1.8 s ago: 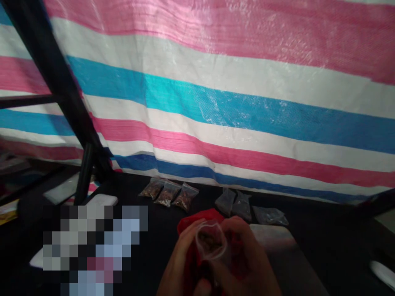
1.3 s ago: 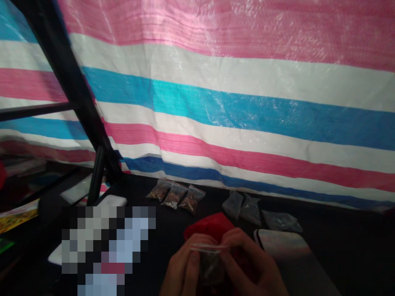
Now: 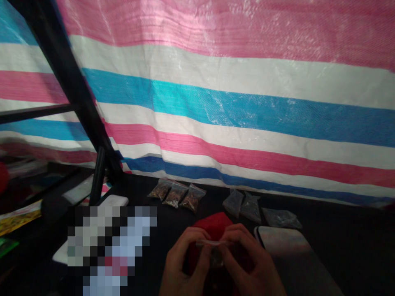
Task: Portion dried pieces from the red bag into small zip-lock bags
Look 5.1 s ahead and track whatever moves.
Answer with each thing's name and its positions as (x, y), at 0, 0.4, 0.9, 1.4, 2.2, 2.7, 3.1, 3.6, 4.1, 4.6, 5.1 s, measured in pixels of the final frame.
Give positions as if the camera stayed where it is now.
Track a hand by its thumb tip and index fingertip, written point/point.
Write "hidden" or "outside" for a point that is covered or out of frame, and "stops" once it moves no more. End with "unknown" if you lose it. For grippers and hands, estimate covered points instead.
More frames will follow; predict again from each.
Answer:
small zip-lock bag of dried pieces: (214, 257) (216, 254) (219, 264) (208, 200) (212, 195) stops
small clear zip-lock bag: (233, 202) (233, 202) (233, 202) (234, 206) (235, 212) (204, 257) (211, 259) (213, 253) (186, 229) (202, 244) (189, 240)
red plastic bag: (214, 234) (214, 234) (214, 234) (224, 269) (226, 257) (224, 256) (225, 251) (220, 253) (215, 260) (224, 262) (217, 257)
left hand: (209, 242)/(211, 250) (212, 243)/(212, 253) (215, 254)/(219, 260) (191, 244)/(201, 234) (209, 257)/(207, 230) (201, 265)/(202, 238) (214, 264)/(210, 238) (210, 252)/(216, 236) (192, 220)/(189, 215) (203, 249)/(203, 239) (202, 232)/(197, 242)
right hand: (219, 244)/(219, 250) (219, 245)/(218, 255) (221, 253)/(221, 262) (207, 180)/(209, 174) (232, 221)/(226, 203) (256, 276)/(246, 276) (254, 253)/(236, 240) (234, 260)/(228, 256) (235, 259)/(222, 247) (236, 252)/(218, 242) (234, 250)/(215, 237)

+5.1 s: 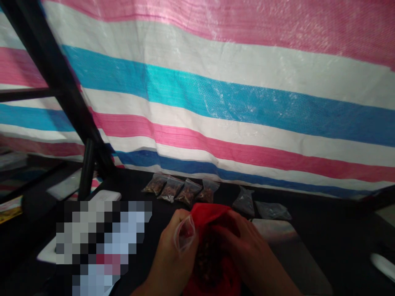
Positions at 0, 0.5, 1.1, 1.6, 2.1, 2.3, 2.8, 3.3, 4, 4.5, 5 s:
small clear zip-lock bag: (185, 234) (193, 233) (190, 241) (184, 241) (191, 238) (189, 237) (195, 232) (204, 243) (204, 245) (197, 239) (190, 231)
red plastic bag: (213, 249) (219, 248) (216, 239) (219, 238) (220, 238) (221, 241) stops
small clear plastic scoop cup: hidden hidden hidden (231, 241) (226, 235) (222, 242) (217, 233) (217, 241) (211, 243) (223, 237) (222, 237)
left hand: (199, 226)/(194, 236) (198, 238)/(194, 232) (202, 246)/(190, 230) (196, 238)/(184, 227) (203, 245)/(194, 225) (203, 240)/(195, 224) (196, 233)/(198, 222) (201, 248)/(211, 224) (206, 248)/(212, 231) (204, 236)/(199, 226) (205, 233)/(202, 227)
right hand: (228, 242)/(210, 230) (233, 237)/(227, 223) (229, 242)/(223, 227) (238, 250)/(227, 236) (226, 240)/(220, 228) (218, 248)/(215, 237) (222, 239)/(216, 225) (214, 254)/(213, 237) (215, 257)/(204, 245) (231, 240)/(222, 230) (232, 244)/(218, 230)

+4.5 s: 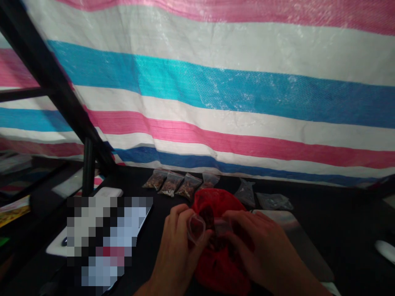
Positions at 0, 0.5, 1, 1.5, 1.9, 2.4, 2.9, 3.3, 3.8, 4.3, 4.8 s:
small clear zip-lock bag: (196, 230) (190, 223) (192, 224) (196, 229) (200, 235) (188, 223) (189, 227) (186, 225) (197, 243) (196, 236) (193, 234)
small clear plastic scoop cup: (223, 228) (223, 228) (219, 235) (218, 223) (207, 233) (225, 237) (225, 237) (223, 236) (208, 237) (221, 240) (218, 230)
left hand: (204, 228)/(198, 218) (205, 225)/(201, 219) (213, 230)/(206, 219) (202, 227)/(207, 221) (203, 237)/(210, 226) (195, 225)/(193, 225) (206, 233)/(201, 226) (206, 228)/(199, 226) (207, 238)/(210, 235) (205, 236)/(203, 237) (206, 231)/(204, 231)
right hand: (231, 231)/(222, 221) (233, 234)/(219, 222) (227, 243)/(217, 232) (223, 232)/(219, 221) (218, 245)/(206, 228) (239, 237)/(220, 238) (236, 242)/(216, 230) (229, 242)/(213, 230) (217, 257)/(203, 240) (231, 243)/(214, 236) (227, 239)/(216, 226)

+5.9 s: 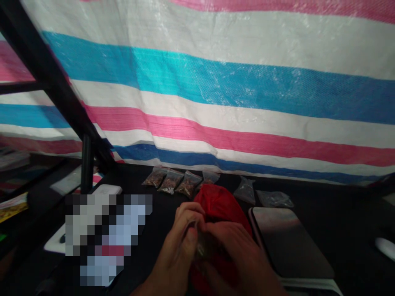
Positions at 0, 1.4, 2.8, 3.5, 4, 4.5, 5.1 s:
small clear zip-lock bag: (204, 244) (290, 231) (279, 218) (229, 232) (290, 224) (297, 241) (297, 237)
red plastic bag: (221, 232) (223, 239) (221, 240) (216, 242) (221, 241) stops
left hand: (192, 226)/(207, 237) (195, 226)/(201, 234) (193, 226)/(205, 238) (194, 228)/(205, 244) (196, 228)/(206, 246) (193, 225)/(203, 242) (189, 222)/(198, 236)
right hand: (210, 261)/(198, 235) (300, 247)/(284, 213) (272, 222)/(265, 207) (226, 235)/(214, 215) (277, 226)/(267, 213) (314, 222)/(301, 202) (300, 253)/(279, 218)

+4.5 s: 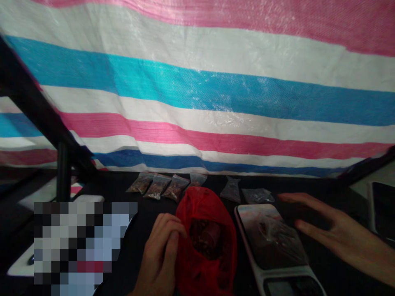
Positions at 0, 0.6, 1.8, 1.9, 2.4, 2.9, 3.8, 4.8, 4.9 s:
small clear zip-lock bag: (275, 233) (275, 229) (187, 223) (190, 229) (192, 225) (193, 233) (192, 235) (195, 235) (196, 235)
red plastic bag: (206, 240) (205, 243) (199, 234) stops
left hand: (176, 227)/(187, 243) (172, 224)/(182, 237) (179, 220)/(192, 212) (182, 223)/(194, 214) (188, 223)/(195, 216) (189, 223)/(195, 223) (191, 226)/(198, 229) (189, 224)/(196, 227) (190, 225)/(195, 231)
right hand: (288, 213)/(278, 196) (278, 244)/(260, 213) (189, 220)/(189, 210) (192, 216)/(194, 217) (199, 216)/(200, 224) (196, 220)/(198, 229) (197, 223)/(197, 229) (200, 225)/(200, 234) (198, 226)/(199, 234)

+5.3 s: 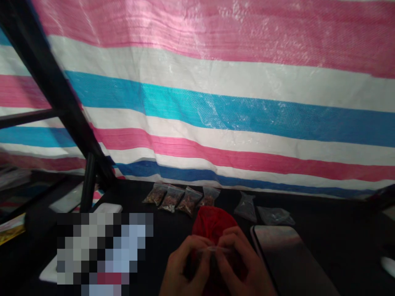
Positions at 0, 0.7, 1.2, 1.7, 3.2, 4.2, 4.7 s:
small clear zip-lock bag: (214, 258) (214, 263) (214, 211) (175, 208) stops
small clear zip-lock bag: (246, 207) (246, 207) (246, 207) (247, 207) (184, 282) (187, 234) (174, 240)
red plastic bag: (215, 249) (215, 249) (224, 260) (223, 255) (228, 272) (226, 262) (218, 258)
left hand: (210, 247)/(212, 257) (212, 251)/(213, 259) (195, 240)/(203, 239) (202, 252)/(210, 259) (193, 288)/(184, 266) (187, 239)/(190, 231) (186, 239)/(186, 234)
right hand: (216, 250)/(216, 257) (219, 254)/(215, 259) (228, 196)/(224, 203) (234, 187)/(234, 180) (249, 227)/(241, 222) (250, 293)/(221, 269) (225, 269)/(207, 253)

